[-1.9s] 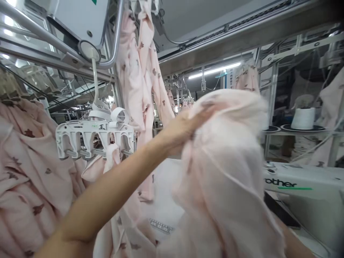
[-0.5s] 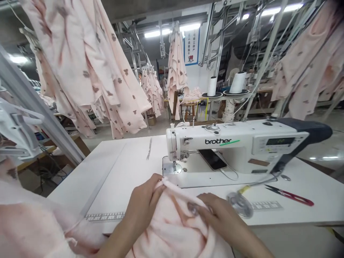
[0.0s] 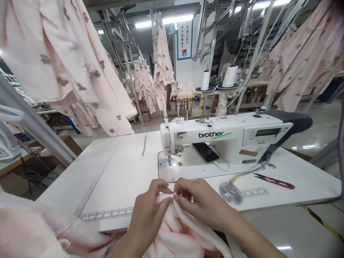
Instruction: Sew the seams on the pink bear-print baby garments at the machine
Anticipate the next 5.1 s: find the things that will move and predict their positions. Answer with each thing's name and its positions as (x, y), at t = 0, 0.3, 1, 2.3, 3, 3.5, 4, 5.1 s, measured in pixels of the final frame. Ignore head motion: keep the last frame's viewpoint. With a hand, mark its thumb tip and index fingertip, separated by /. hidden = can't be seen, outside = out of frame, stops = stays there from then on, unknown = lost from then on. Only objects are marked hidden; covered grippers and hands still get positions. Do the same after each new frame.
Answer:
pink bear-print baby garment: (180, 229) (183, 233) (168, 224) (174, 199) (173, 194) (173, 194) (172, 199) (172, 205)
left hand: (166, 197)/(166, 189) (167, 205)/(170, 200) (163, 191)/(165, 178) (168, 161)/(169, 163) stops
right hand: (179, 195)/(177, 198) (175, 198)/(175, 203) (173, 193)/(168, 201) (177, 162)/(177, 162) (180, 163)/(179, 163) (180, 163)/(180, 163) (179, 162)/(179, 162) (176, 161)/(177, 161)

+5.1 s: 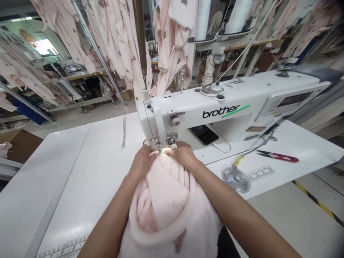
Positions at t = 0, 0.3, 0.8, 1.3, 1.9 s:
pink bear-print baby garment: (168, 208) (167, 204) (167, 205) (168, 202) (169, 200)
right hand: (167, 149)/(169, 149) (167, 148)/(170, 151) (167, 147)/(170, 150) (166, 147)/(170, 151) (172, 144)/(171, 148)

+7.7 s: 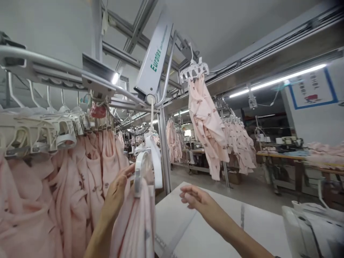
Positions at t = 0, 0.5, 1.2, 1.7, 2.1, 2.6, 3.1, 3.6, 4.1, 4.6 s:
pink bear-print baby garment: (134, 226) (156, 241) (157, 237) (159, 256) (167, 235) (250, 232) outside outside outside outside
white plastic clip hanger: (142, 168) (159, 165) (153, 159) (152, 161) (150, 161) (157, 163) (157, 163) hidden hidden hidden
left hand: (127, 175)/(133, 168) (145, 197)/(155, 196) (177, 211)/(173, 199) (172, 204)/(175, 205) (171, 167)/(174, 169) (256, 151)/(252, 148) (234, 248)/(230, 225) outside outside outside
right hand: (186, 193)/(182, 192) (156, 174)/(158, 159) (171, 169)/(169, 165) (170, 172)/(171, 170) (175, 168)/(175, 166) (234, 185)/(244, 181) outside outside outside outside

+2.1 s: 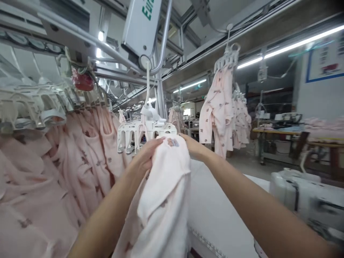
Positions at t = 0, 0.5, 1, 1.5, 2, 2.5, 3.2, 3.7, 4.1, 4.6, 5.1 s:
pink bear-print baby garment: (164, 197) (247, 194) outside outside outside outside outside outside outside outside outside
white plastic clip hanger: (146, 135) (154, 137) (154, 137) hidden hidden hidden hidden hidden hidden hidden hidden
left hand: (168, 140)/(171, 142) (277, 112)/(268, 111) (226, 205)/(224, 188) outside outside (269, 253)/(269, 235) (289, 239)/(287, 248) (277, 231)/(279, 236) (279, 228)/(282, 233) (275, 226)/(280, 232) (275, 224)/(279, 231)
right hand: (172, 141)/(173, 139) (235, 154)/(246, 150) (313, 239)/(303, 250) outside outside outside (299, 247)/(306, 257) (296, 244)/(297, 248) (305, 249)/(307, 251) (305, 246)/(307, 253) (304, 243)/(306, 250)

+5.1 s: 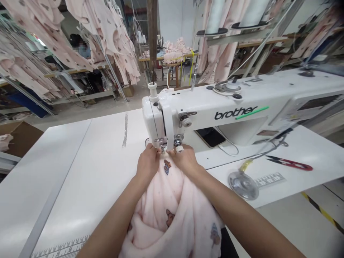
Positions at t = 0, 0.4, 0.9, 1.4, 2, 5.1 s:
pink bear-print baby garment: (171, 209) (168, 211) (167, 209) (169, 204) (170, 202) hidden

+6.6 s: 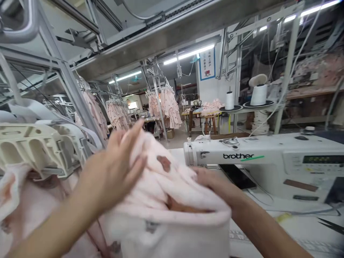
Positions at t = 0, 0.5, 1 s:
pink bear-print baby garment: (167, 204) (195, 240) (201, 241)
left hand: (149, 166)/(145, 137) (196, 211)/(197, 217) (189, 211)/(190, 202)
right hand: (187, 184)/(181, 183) (204, 211)/(206, 225) (199, 212)/(198, 213)

